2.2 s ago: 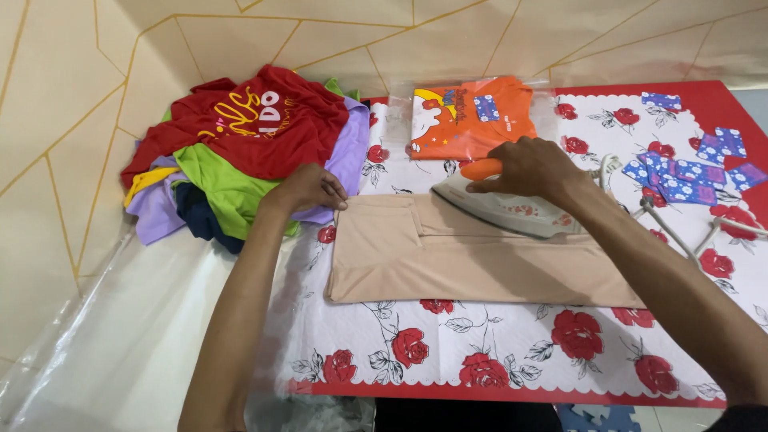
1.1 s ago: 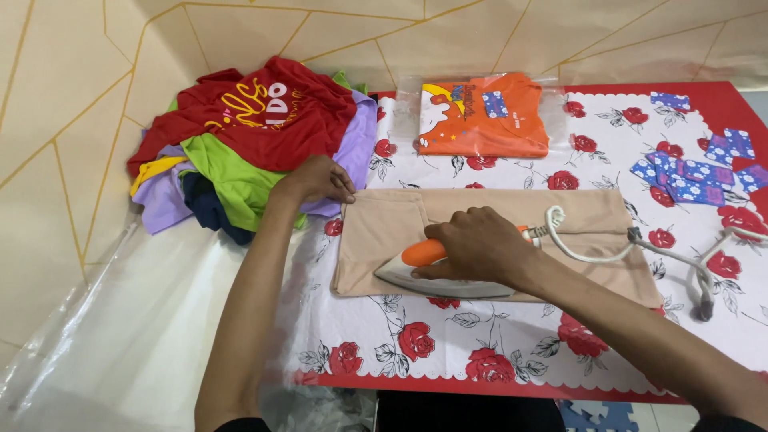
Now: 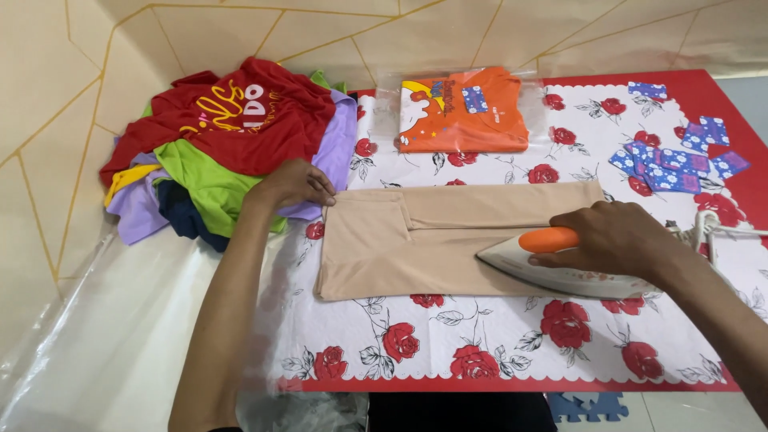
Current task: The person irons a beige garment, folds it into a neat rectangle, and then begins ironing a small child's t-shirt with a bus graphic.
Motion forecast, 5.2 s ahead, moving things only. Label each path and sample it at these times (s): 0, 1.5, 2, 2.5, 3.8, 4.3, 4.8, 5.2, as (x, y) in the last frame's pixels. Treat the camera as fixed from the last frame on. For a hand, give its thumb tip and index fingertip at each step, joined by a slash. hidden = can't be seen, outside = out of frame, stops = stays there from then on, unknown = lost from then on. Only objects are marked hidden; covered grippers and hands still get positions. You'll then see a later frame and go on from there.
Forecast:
white and orange clothes iron: (562, 263) (671, 105) (665, 109) (658, 114) (658, 114) (649, 115) (570, 166) (422, 257)
left hand: (333, 208)/(334, 198) (344, 205)/(341, 194) (339, 235)/(342, 229) (334, 289)/(336, 284) (393, 333)/(377, 296) (382, 324)/(373, 291) (381, 322)/(371, 290) (375, 325)/(367, 297)
right hand: (535, 265)/(565, 255) (739, 107)/(710, 105) unknown

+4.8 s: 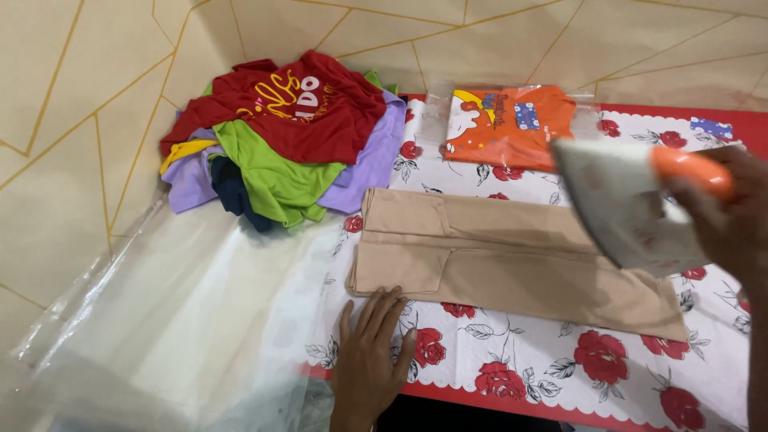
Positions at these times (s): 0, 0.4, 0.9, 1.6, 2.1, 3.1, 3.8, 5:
white and orange clothes iron: (636, 200) (467, 272) (451, 260) (426, 265) (422, 270) (443, 270) (540, 277) (696, 321)
left hand: (413, 331)/(405, 298) (406, 333)/(401, 303) (404, 333)/(398, 302) (387, 323)/(370, 295) (367, 333)/(358, 322) (372, 334)/(370, 289) (381, 331)/(380, 291) (379, 333)/(378, 293)
right hand: (672, 180)/(685, 169) (442, 260)/(465, 245) (427, 249)/(462, 241) (395, 261)/(421, 244) (392, 269)/(418, 246) (406, 261)/(440, 243) (505, 258)/(544, 254) (668, 292)/(718, 296)

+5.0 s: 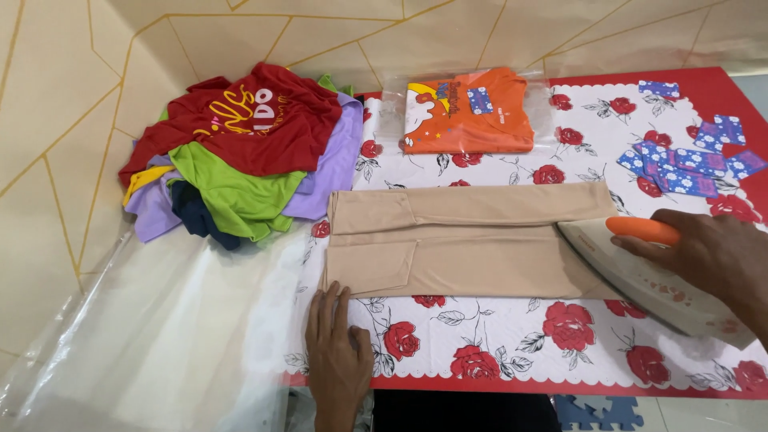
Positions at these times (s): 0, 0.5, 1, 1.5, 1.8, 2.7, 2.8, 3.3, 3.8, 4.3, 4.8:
white and orange clothes iron: (654, 274) (676, 176) (699, 69) (659, 73) (655, 79) stops
beige t-shirt with blue bus graphic: (474, 242) (474, 242) (474, 242) (474, 242) (474, 242) (483, 242) (475, 244) (417, 251) (478, 250) (491, 244) (498, 242)
left hand: (352, 328)/(347, 289) (352, 325)/(348, 288) (355, 324)/(348, 285) (358, 323)/(348, 285) (340, 305)/(319, 278) (334, 283)/(315, 274) (325, 285)/(305, 272) (277, 281)/(249, 270) (415, 264)/(393, 227) (530, 271)/(531, 240) (592, 290)/(597, 252)

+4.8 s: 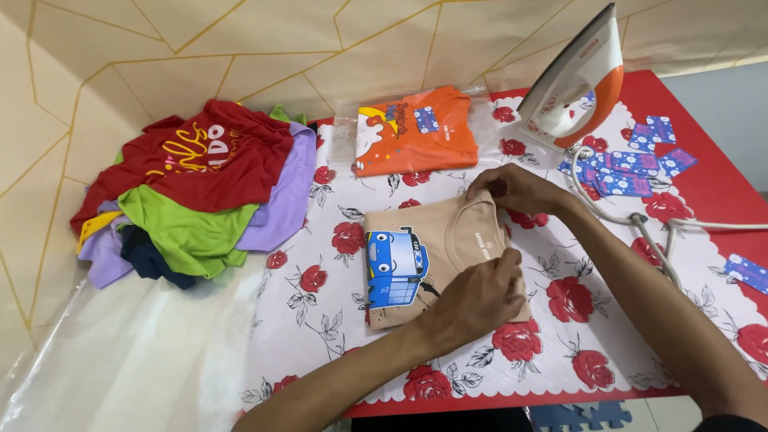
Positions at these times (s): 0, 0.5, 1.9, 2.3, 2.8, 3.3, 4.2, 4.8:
beige t-shirt with blue bus graphic: (439, 260) (445, 266) (440, 270) (423, 275) (422, 275) (413, 270) (410, 240) (406, 241)
left hand: (516, 304)/(517, 266) (404, 226)/(400, 212) (403, 202)/(408, 189) (363, 234)/(357, 226) (413, 217)/(403, 210) (397, 203)/(400, 176) (420, 219)/(425, 188) (399, 210)/(401, 183)
right hand: (483, 203)/(464, 194) (495, 265)/(502, 233) (482, 203)/(484, 193) (473, 210)/(473, 186) (458, 249)/(450, 205) (454, 256)/(445, 208) (421, 275)/(418, 215) (428, 300)/(405, 249)

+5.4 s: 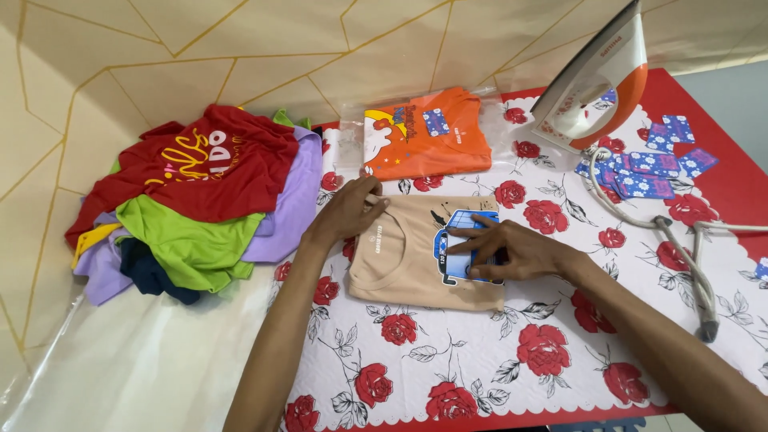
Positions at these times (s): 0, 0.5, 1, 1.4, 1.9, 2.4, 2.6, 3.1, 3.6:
white and orange clothes iron: (596, 85) (596, 85) (596, 85) (596, 85) (596, 85) (596, 85) (594, 90) (598, 87) (470, 213)
left hand: (387, 205)/(382, 197) (415, 221)/(391, 195) (406, 277)/(374, 195) (363, 297)/(370, 201) (363, 300)/(369, 200) (358, 292)/(369, 198) stops
right hand: (468, 276)/(466, 283) (436, 310)/(428, 235) (438, 317)/(427, 236) (437, 302)/(427, 237) (460, 221)/(440, 217) (600, 42)/(662, 0) (603, 87)/(635, 78) (591, 63)/(624, 52) (433, 204)/(447, 198)

